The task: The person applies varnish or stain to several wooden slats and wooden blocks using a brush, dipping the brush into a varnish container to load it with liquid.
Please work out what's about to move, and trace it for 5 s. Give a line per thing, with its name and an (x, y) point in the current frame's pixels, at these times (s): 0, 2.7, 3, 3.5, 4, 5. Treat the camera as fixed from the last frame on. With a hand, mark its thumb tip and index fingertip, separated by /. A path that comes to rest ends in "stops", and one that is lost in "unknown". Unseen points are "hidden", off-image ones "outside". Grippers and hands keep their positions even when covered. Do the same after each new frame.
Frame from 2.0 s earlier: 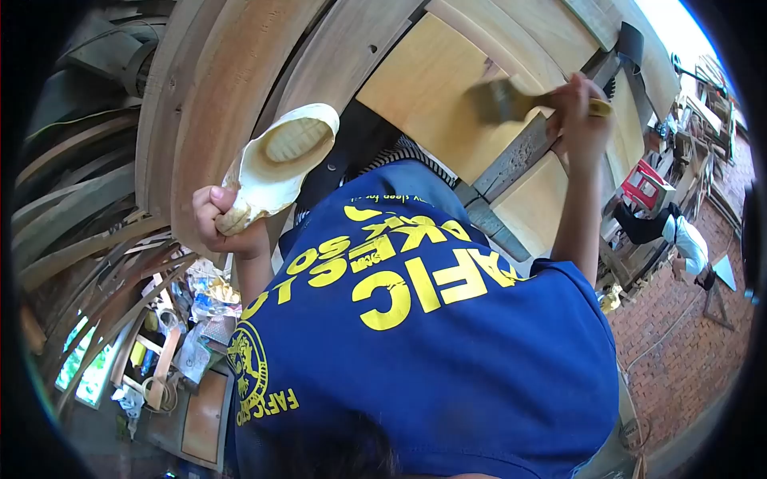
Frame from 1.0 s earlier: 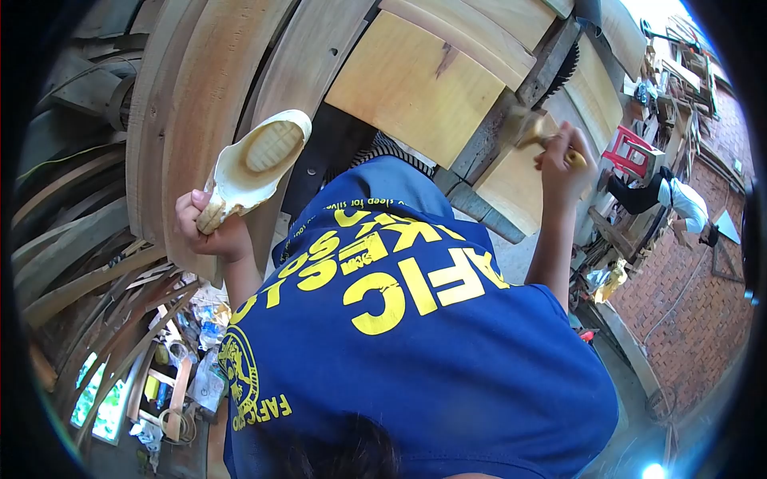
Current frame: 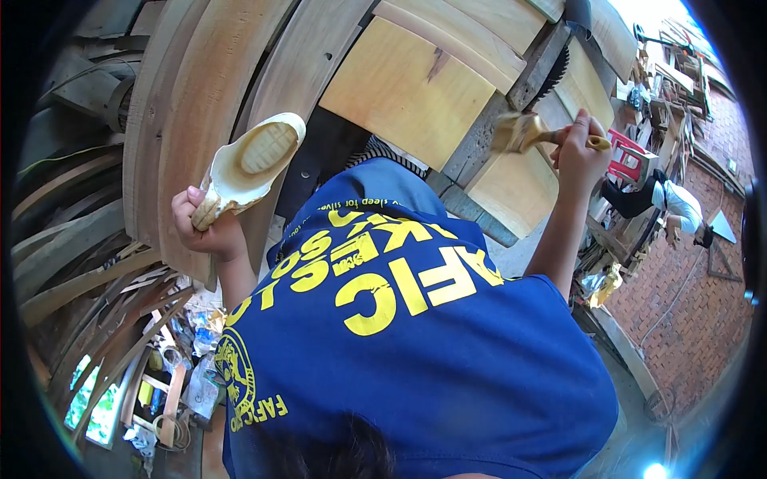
paintbrush with yellow handle: (539, 135) hidden (510, 141) (499, 159) (494, 161) (523, 159)
left hand: (195, 187)/(203, 202) (204, 169)/(199, 173) (200, 166)/(199, 177) (201, 157)/(200, 167) (200, 156)/(201, 170) (207, 154)/(205, 162)
right hand: (579, 112)/(564, 124) (578, 107)/(571, 110) (563, 115)/(549, 126) (541, 126)/(526, 136) (507, 164)/(502, 171) (554, 141)/(528, 149)

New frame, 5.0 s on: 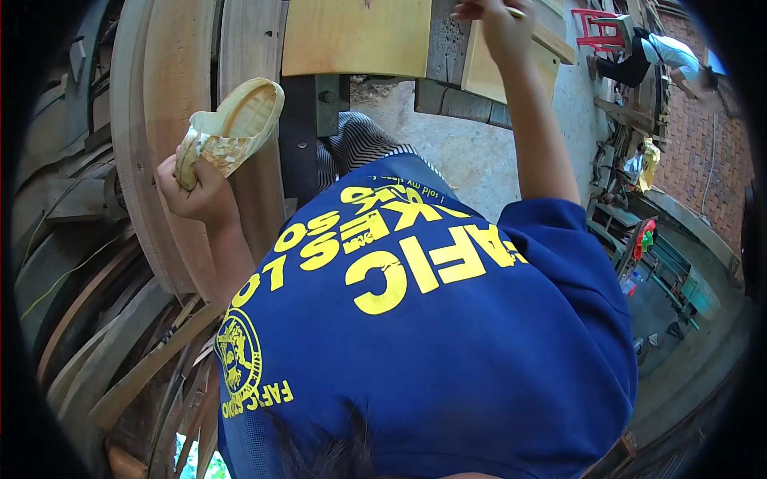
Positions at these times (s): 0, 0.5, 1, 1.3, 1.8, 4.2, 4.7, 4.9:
paintbrush with yellow handle: (482, 7) (325, 11) (469, 9) (465, 55) (464, 129) hidden hidden hidden
left hand: (190, 150)/(190, 157) (188, 143)/(191, 158) (194, 152)/(197, 172) (193, 151)/(196, 171) (198, 150)/(190, 159) unknown
right hand: outside outside outside (483, 44)/(475, 58) (486, 151)/(481, 147) unknown

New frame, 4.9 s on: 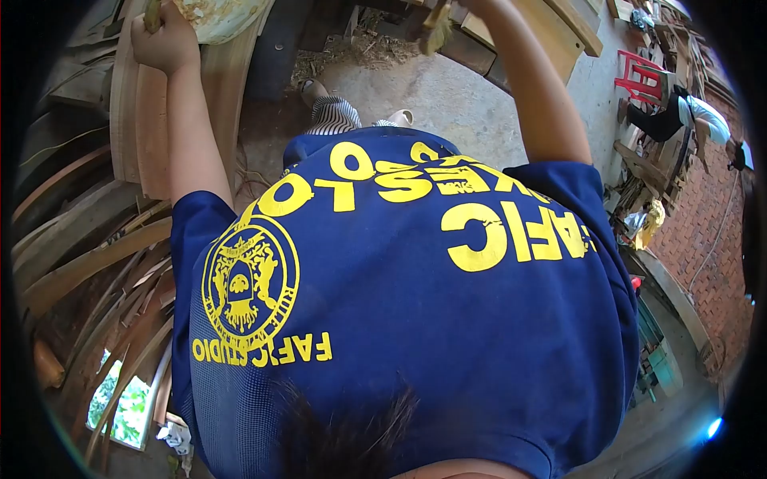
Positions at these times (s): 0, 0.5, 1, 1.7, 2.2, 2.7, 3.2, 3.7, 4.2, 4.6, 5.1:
paintbrush with yellow handle: hidden (431, 34) (494, 76) (460, 67) (480, 63) (450, 44) (448, 26) (451, 32) (427, 54) (444, 51) (449, 68)

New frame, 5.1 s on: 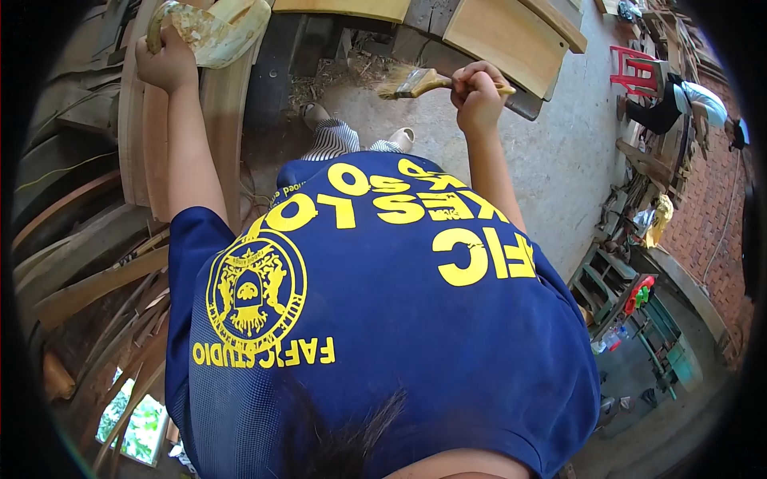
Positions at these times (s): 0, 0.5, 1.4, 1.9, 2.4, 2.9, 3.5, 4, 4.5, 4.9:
paintbrush with yellow handle: (431, 81) (404, 113) (402, 91) (383, 69) (387, 79) (388, 75) (403, 81) (416, 87) hidden hidden
small brown wooden block: (409, 44) (409, 44) (409, 44) (409, 44) (409, 44) (404, 47) (386, 74) (394, 83) (397, 85) (384, 104)
left hand: (165, 26)/(167, 38) (165, 28)/(166, 40) (164, 28)/(164, 37) (163, 29)/(162, 39) (164, 25)/(165, 33) (166, 20)/(166, 31) (167, 19)/(167, 30) (169, 19)/(169, 31) (181, 29)/(157, 31) (371, 83)/(364, 68)
right hand: (476, 76)/(468, 78) (411, 96)/(401, 83) (407, 70)/(408, 69) (411, 54)/(403, 61) (408, 57)/(401, 66) (402, 55)/(406, 57) (387, 87)/(385, 81) (389, 96)/(395, 99) (401, 92)/(402, 101) (394, 98)/(387, 107)

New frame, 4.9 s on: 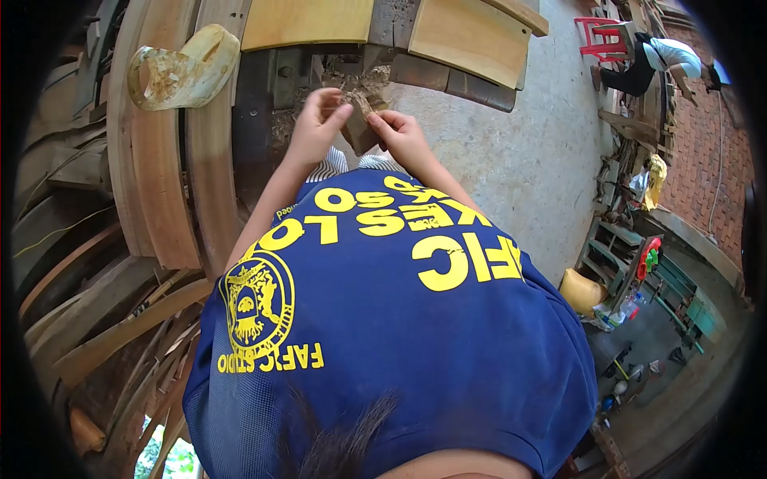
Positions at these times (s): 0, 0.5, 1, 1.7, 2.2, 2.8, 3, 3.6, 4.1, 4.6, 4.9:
paintbrush with yellow handle: hidden hidden hidden hidden hidden hidden hidden (401, 104) (379, 107) (383, 92) (386, 94)
small brown wooden block: (362, 126) (413, 126) (432, 134) (445, 151) (441, 141) (432, 136) (432, 135) (376, 122) (370, 126) (291, 142) (290, 141)
left hand: (346, 107)/(338, 93) (372, 55)/(363, 59) (372, 52)/(362, 49) (374, 51)/(355, 49) (400, 67)/(403, 67) (404, 69)/(405, 58) (400, 72)/(407, 68) (375, 117)/(379, 111) (369, 118)/(372, 108) (295, 136)/(289, 132) (293, 136)/(288, 131)
right hand: (371, 118)/(366, 127) (429, 112)/(418, 134) (450, 121)/(437, 137) (462, 142)/(446, 152) (458, 132)/(443, 145) (449, 129)/(435, 144) (449, 128)/(436, 144) (413, 124)/(408, 118) (383, 141)/(389, 117) (384, 104)/(379, 118) (387, 108)/(383, 121)

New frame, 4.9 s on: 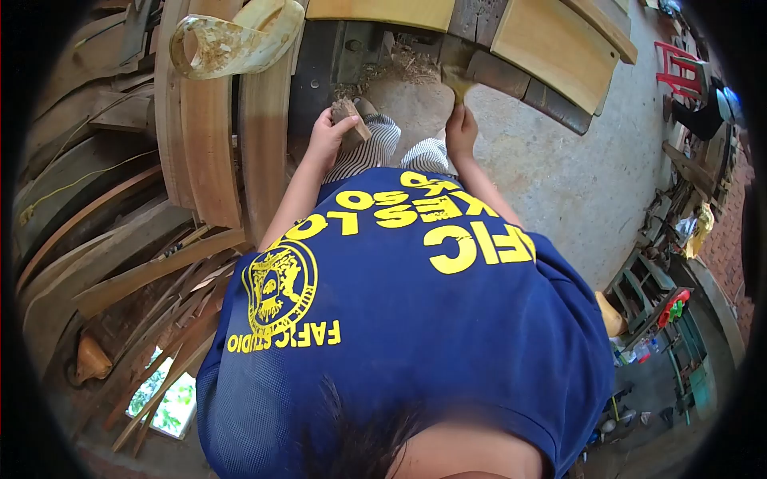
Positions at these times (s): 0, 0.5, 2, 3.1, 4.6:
paintbrush with yellow handle: (459, 86) (480, 96) (465, 102) (463, 85) (512, 114)
left hand: (354, 116)/(350, 108) (356, 122)/(350, 112) (370, 119)/(361, 110) (361, 131)/(348, 121) (322, 105)/(352, 88)
right hand: (458, 102)/(451, 113) (475, 107)/(467, 115) (492, 111)/(488, 124) (472, 91)/(472, 87) (510, 163)/(508, 172)

